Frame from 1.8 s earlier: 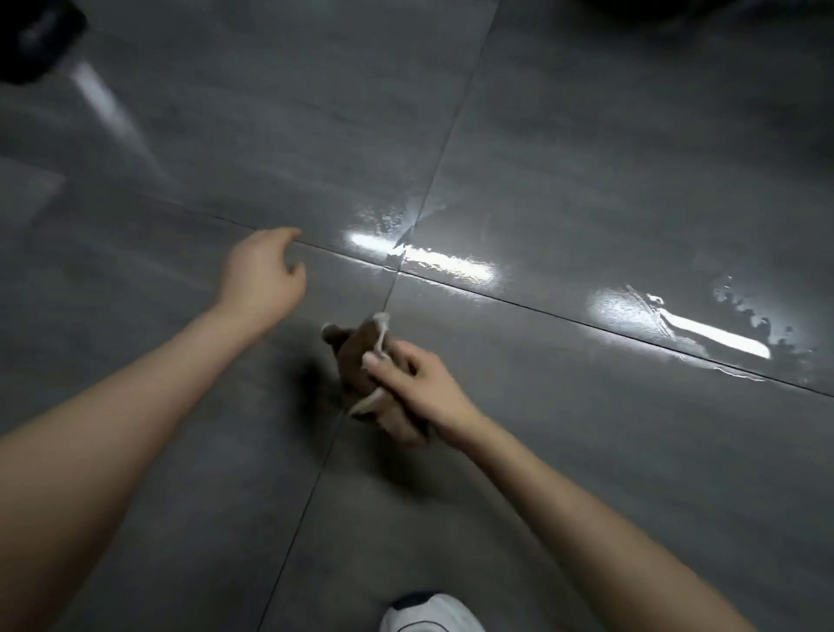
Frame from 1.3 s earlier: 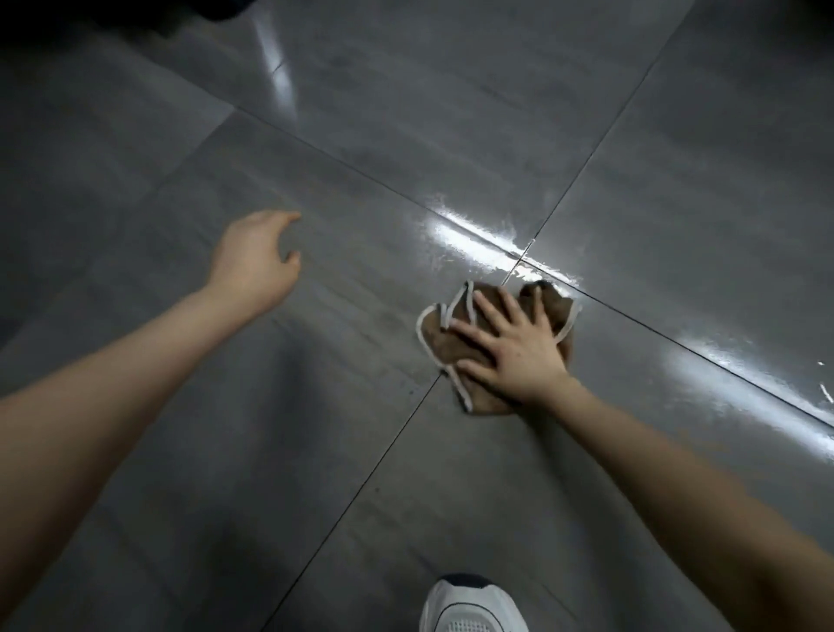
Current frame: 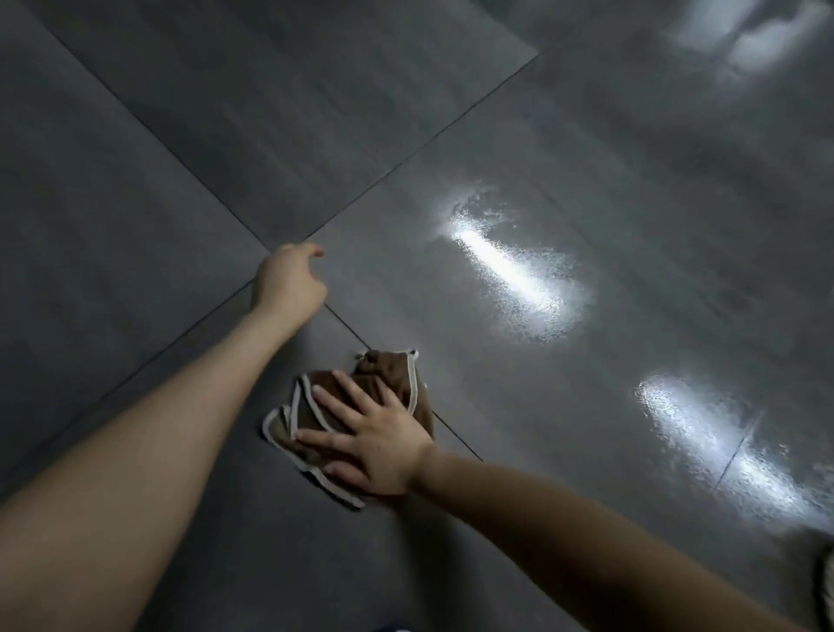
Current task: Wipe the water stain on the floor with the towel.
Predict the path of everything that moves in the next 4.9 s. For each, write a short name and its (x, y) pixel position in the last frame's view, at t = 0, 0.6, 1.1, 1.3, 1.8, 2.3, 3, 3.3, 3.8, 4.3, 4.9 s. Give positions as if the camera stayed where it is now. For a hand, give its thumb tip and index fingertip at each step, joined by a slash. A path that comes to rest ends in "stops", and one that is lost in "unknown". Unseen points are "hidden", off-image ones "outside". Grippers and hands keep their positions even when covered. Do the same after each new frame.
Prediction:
brown towel with white trim: (354, 424) (469, 373) (762, 410) (677, 483) outside outside outside outside outside outside outside
left hand: (306, 276)/(317, 247) (430, 230)/(448, 204) (564, 266)/(594, 251) (673, 293)/(684, 279) outside outside outside outside/(806, 242) outside/(817, 203) (824, 272)/(782, 190) (821, 272)/(779, 190)
right hand: (330, 467)/(304, 432) (425, 378)/(431, 335) (718, 385)/(737, 356) (638, 489)/(649, 438) outside outside outside outside outside outside outside/(827, 114)

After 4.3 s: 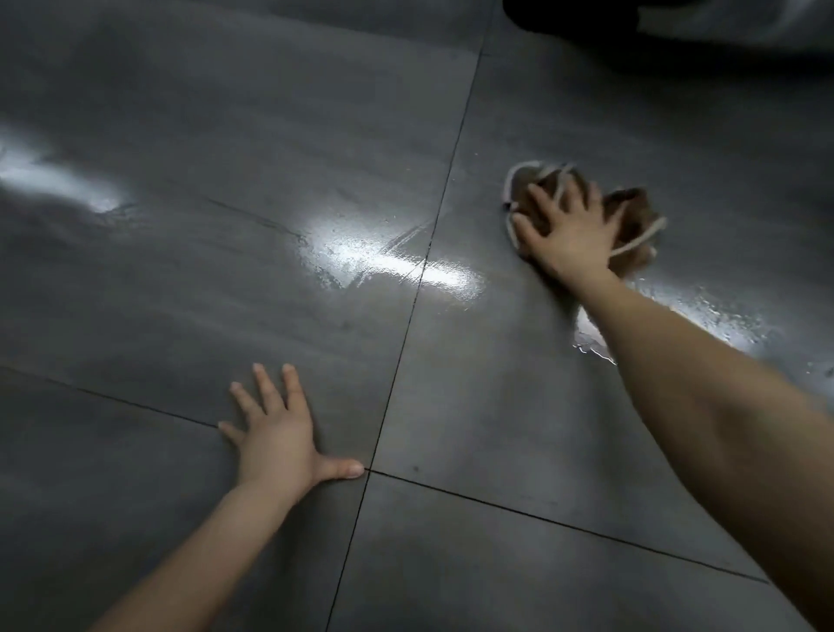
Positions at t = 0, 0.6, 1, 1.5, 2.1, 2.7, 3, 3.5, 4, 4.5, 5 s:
brown towel with white trim: (581, 222) (396, 184) (590, 208) (787, 365) (721, 538) (828, 468) (775, 440) outside outside outside (738, 247)
left hand: (366, 464)/(284, 360) (363, 466)/(279, 364) (363, 467)/(279, 360) (523, 450)/(488, 373) (528, 391)/(514, 368) (575, 413)/(560, 388) (623, 405)/(607, 375) (692, 403)/(681, 345) (689, 406)/(657, 327) (645, 372)/(613, 275) (644, 369)/(615, 273)
right hand: (514, 220)/(531, 196) (348, 212)/(343, 185) (521, 215)/(533, 187) (709, 368)/(703, 329) (700, 586)/(658, 556) (771, 474)/(747, 435) (717, 455)/(726, 394) outside outside outside (702, 263)/(683, 231)

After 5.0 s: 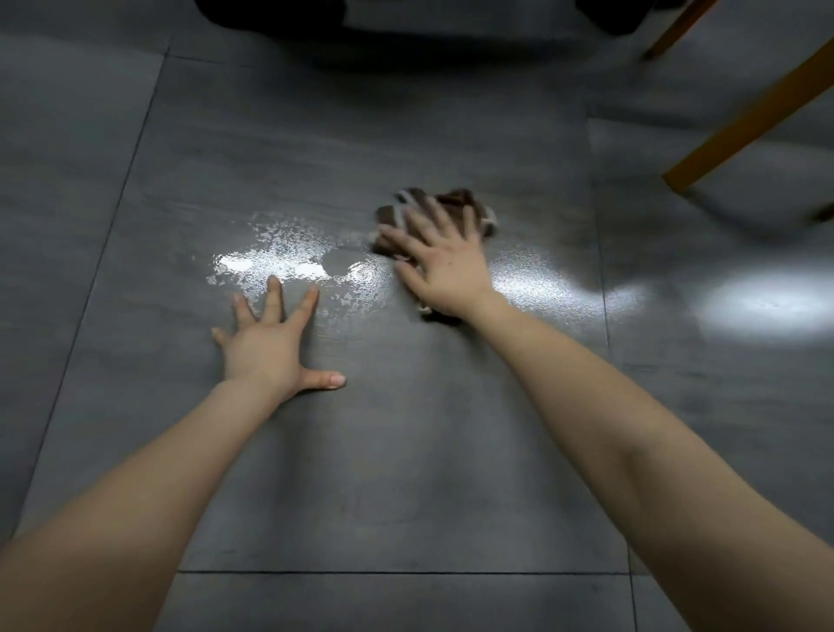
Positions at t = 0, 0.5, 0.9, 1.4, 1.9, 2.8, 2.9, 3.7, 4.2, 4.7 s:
brown towel with white trim: (435, 241) (551, 578) (645, 448) (613, 266) (379, 171) (78, 187) outside outside (95, 346) (288, 437)
left hand: (348, 380)/(315, 284) (381, 430)/(382, 357) (407, 424)/(380, 354) (380, 369)/(347, 262) (276, 385)/(280, 322) outside outside outside outside outside
right hand: (398, 261)/(392, 229) (501, 615)/(492, 554) (583, 424)/(613, 393) (563, 240)/(598, 223) (324, 175)/(341, 148) (2, 221)/(18, 179) outside outside (38, 416)/(37, 362) (250, 484)/(229, 436)

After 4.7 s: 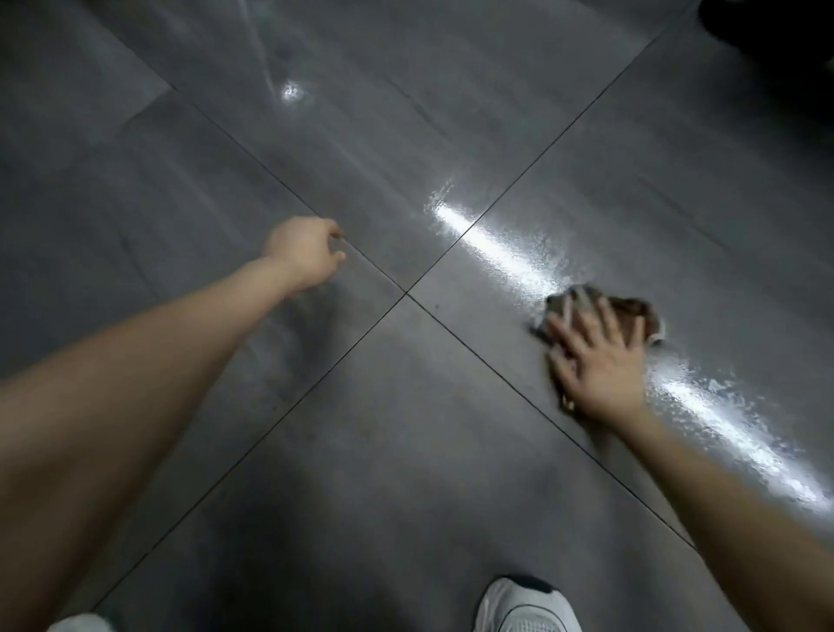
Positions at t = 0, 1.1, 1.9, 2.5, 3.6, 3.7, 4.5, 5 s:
brown towel with white trim: (596, 339) (222, 464) (490, 627) outside outside outside outside outside
left hand: (344, 250)/(337, 231) (164, 370)/(176, 344) (348, 543)/(370, 515) outside outside outside outside outside
right hand: (550, 350)/(549, 313) (206, 500)/(192, 472) (444, 621)/(453, 570) outside outside outside outside outside

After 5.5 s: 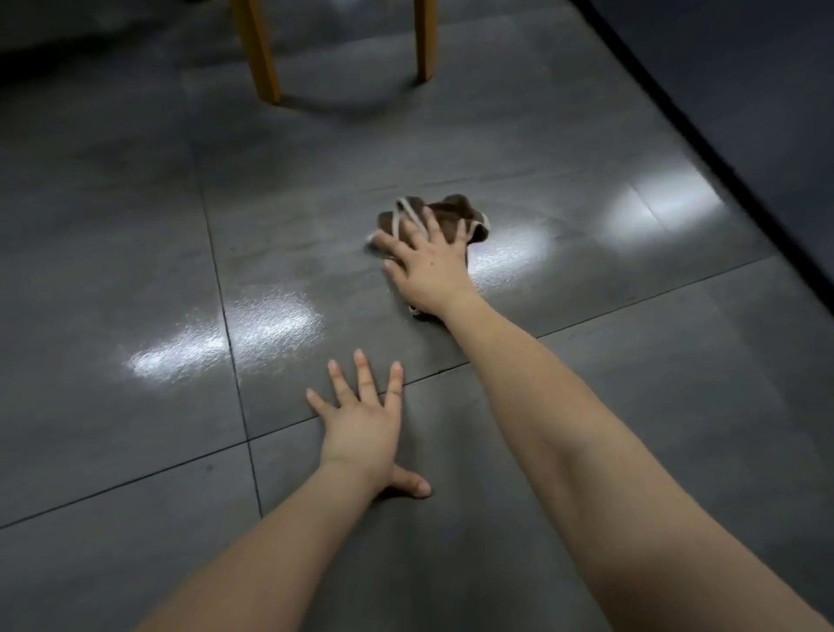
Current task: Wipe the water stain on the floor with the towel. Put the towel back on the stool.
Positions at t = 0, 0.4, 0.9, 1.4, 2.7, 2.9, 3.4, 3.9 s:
brown towel with white trim: (429, 241) (562, 367) outside outside hidden hidden hidden hidden
left hand: (429, 486)/(392, 357) (426, 487)/(394, 358) (347, 518)/(344, 459) outside unknown
right hand: (387, 262)/(380, 237) (515, 381)/(504, 351) outside outside unknown

